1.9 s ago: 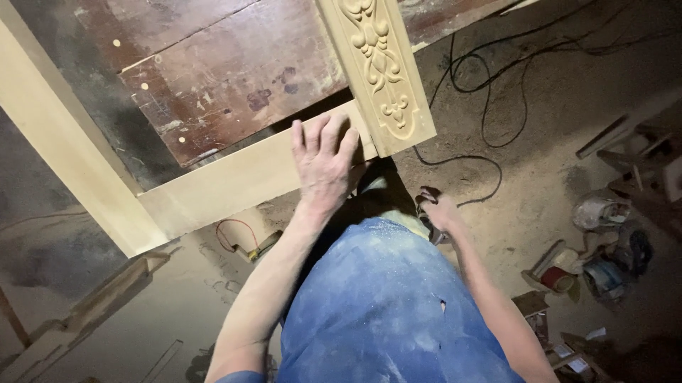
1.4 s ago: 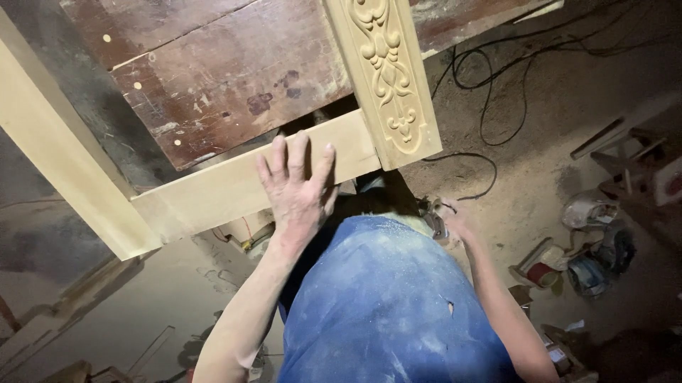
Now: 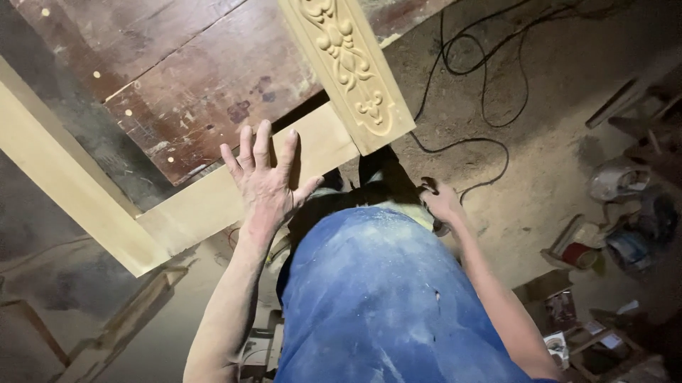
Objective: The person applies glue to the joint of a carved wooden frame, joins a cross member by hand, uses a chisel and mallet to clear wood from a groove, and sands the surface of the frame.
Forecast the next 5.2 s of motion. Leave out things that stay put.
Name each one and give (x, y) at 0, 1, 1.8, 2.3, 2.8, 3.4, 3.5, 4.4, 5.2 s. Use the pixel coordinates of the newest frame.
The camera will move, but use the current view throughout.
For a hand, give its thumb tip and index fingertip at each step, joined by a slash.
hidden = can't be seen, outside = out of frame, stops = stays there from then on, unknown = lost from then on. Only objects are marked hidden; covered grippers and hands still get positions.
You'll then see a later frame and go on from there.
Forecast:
left hand: (321, 176)/(297, 132) (346, 182)/(364, 171) (295, 32)/outside outside outside outside outside outside (184, 51)/(191, 50)
right hand: (419, 199)/(416, 186) (425, 187)/(437, 179) outside outside outside outside outside outside outside

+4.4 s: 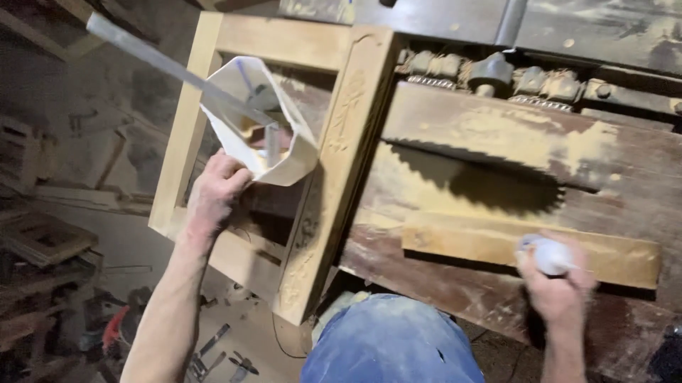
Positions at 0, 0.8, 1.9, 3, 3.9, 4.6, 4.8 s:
small white glue bottle with thin nozzle: (548, 255) (398, 265) (379, 265) (379, 265) hidden hidden hidden
white plastic tub holding sawdust and tools: (259, 122) (235, 158) (199, 223) stops
left hand: (245, 178)/(245, 174) (262, 183)/(265, 185) unknown
right hand: (519, 252)/(541, 234) (397, 263)/(417, 254) (334, 332)/(334, 321) (297, 334)/(289, 323) (259, 310)/(262, 289) (281, 299)/(278, 286) (282, 299)/(280, 284)

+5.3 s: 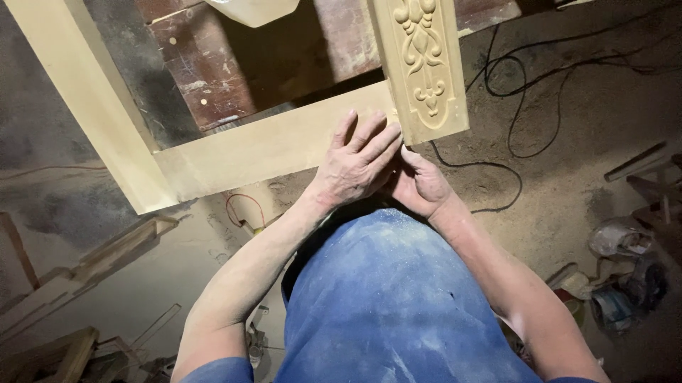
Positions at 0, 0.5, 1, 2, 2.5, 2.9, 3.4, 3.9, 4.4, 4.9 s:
left hand: (393, 162)/(403, 140) (390, 167)/(401, 135) (392, 167)/(400, 137) (396, 172)/(399, 125) (396, 172)/(397, 130) (400, 181)/(401, 136) (403, 170)/(396, 111) (390, 183)/(406, 139) (392, 188)/(406, 153) (367, 158)/(367, 151)
right hand: (400, 145)/(379, 139) (398, 145)/(378, 136) (402, 144)/(379, 137) (403, 138)/(373, 148) (401, 144)/(375, 136) (400, 144)/(376, 137) (398, 146)/(375, 139) (400, 141)/(374, 138) (403, 165)/(386, 152) (523, 8)/outside

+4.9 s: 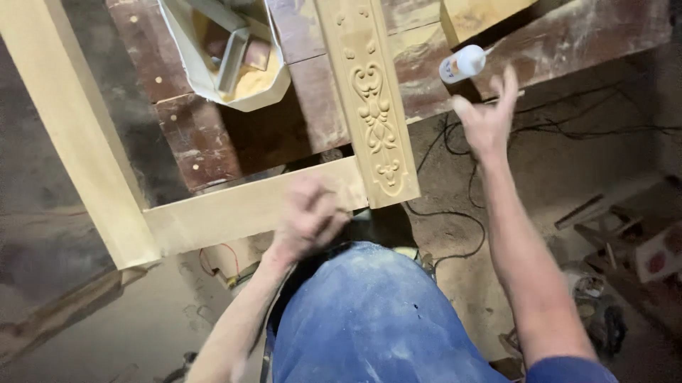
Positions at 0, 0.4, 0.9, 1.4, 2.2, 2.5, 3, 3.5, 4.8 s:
small white glue bottle with thin nozzle: (462, 64) (442, 109) (316, 252) (324, 239) (328, 241) (328, 241) (326, 234) (324, 224) (317, 250)
left hand: (337, 214)/(337, 208) (314, 217)/(301, 199) (323, 266)/(307, 233) (332, 251)/(317, 224) (337, 252)/(325, 228) (336, 253)/(325, 227) (336, 243)/(321, 220) (333, 235)/(320, 214) (321, 266)/(309, 230)
right hand: (459, 101)/(509, 68) (429, 116)/(443, 105) (335, 264)/(332, 247) (332, 264)/(328, 244) (338, 263)/(335, 245) (340, 262)/(335, 243) (339, 260)/(334, 239) (338, 258)/(333, 234) (334, 267)/(327, 240)

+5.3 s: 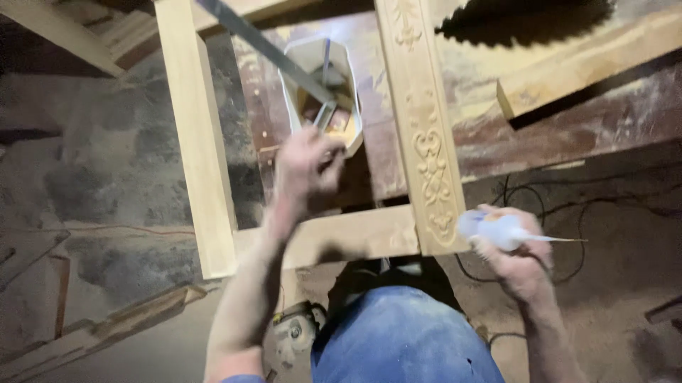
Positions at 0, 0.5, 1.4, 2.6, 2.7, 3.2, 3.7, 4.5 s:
small white glue bottle with thin nozzle: (492, 230) (539, 161) (512, 138) stops
left hand: (343, 155)/(345, 154) (322, 117)/(315, 134) (330, 132)/(346, 135) (413, 253)/(417, 245) (411, 257)/(413, 242) (416, 268)/(415, 235) (423, 272)/(411, 231) (447, 280)/(416, 231)
right hand: (467, 239)/(489, 216) (517, 167)/(539, 160) (512, 174)/(527, 160) (478, 271)/(487, 257) (481, 269)/(488, 254) (493, 272)/(496, 254) (502, 276)/(504, 258) (505, 281)/(506, 262)

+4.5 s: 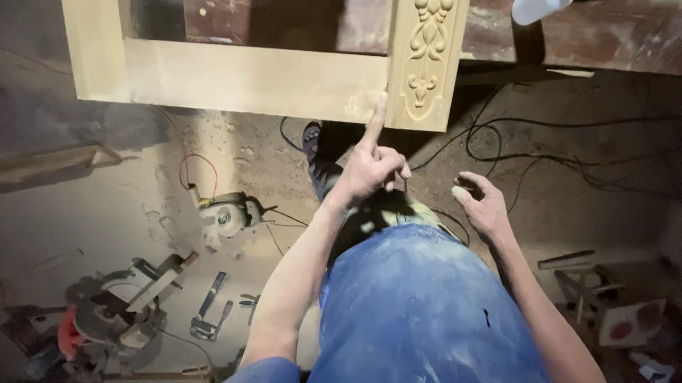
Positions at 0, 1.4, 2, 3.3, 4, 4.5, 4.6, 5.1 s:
small white glue bottle with thin nozzle: (538, 7) (538, 7) (538, 7) (538, 7) (538, 7) (538, 7) outside (354, 128)
left hand: (401, 166)/(382, 102) (391, 176)/(386, 108) (386, 173)/(386, 107) (395, 180)/(387, 118) (387, 184)/(384, 130) (371, 215)/(362, 167) (352, 214)/(341, 169) (362, 182)/(336, 122)
right hand: (454, 192)/(461, 175) (382, 113)/(424, 66) (398, 110)/(423, 64) (395, 122)/(418, 65) (428, 129)/(450, 67) (540, 18)/outside (540, 8)/outside (359, 152)/(387, 112)

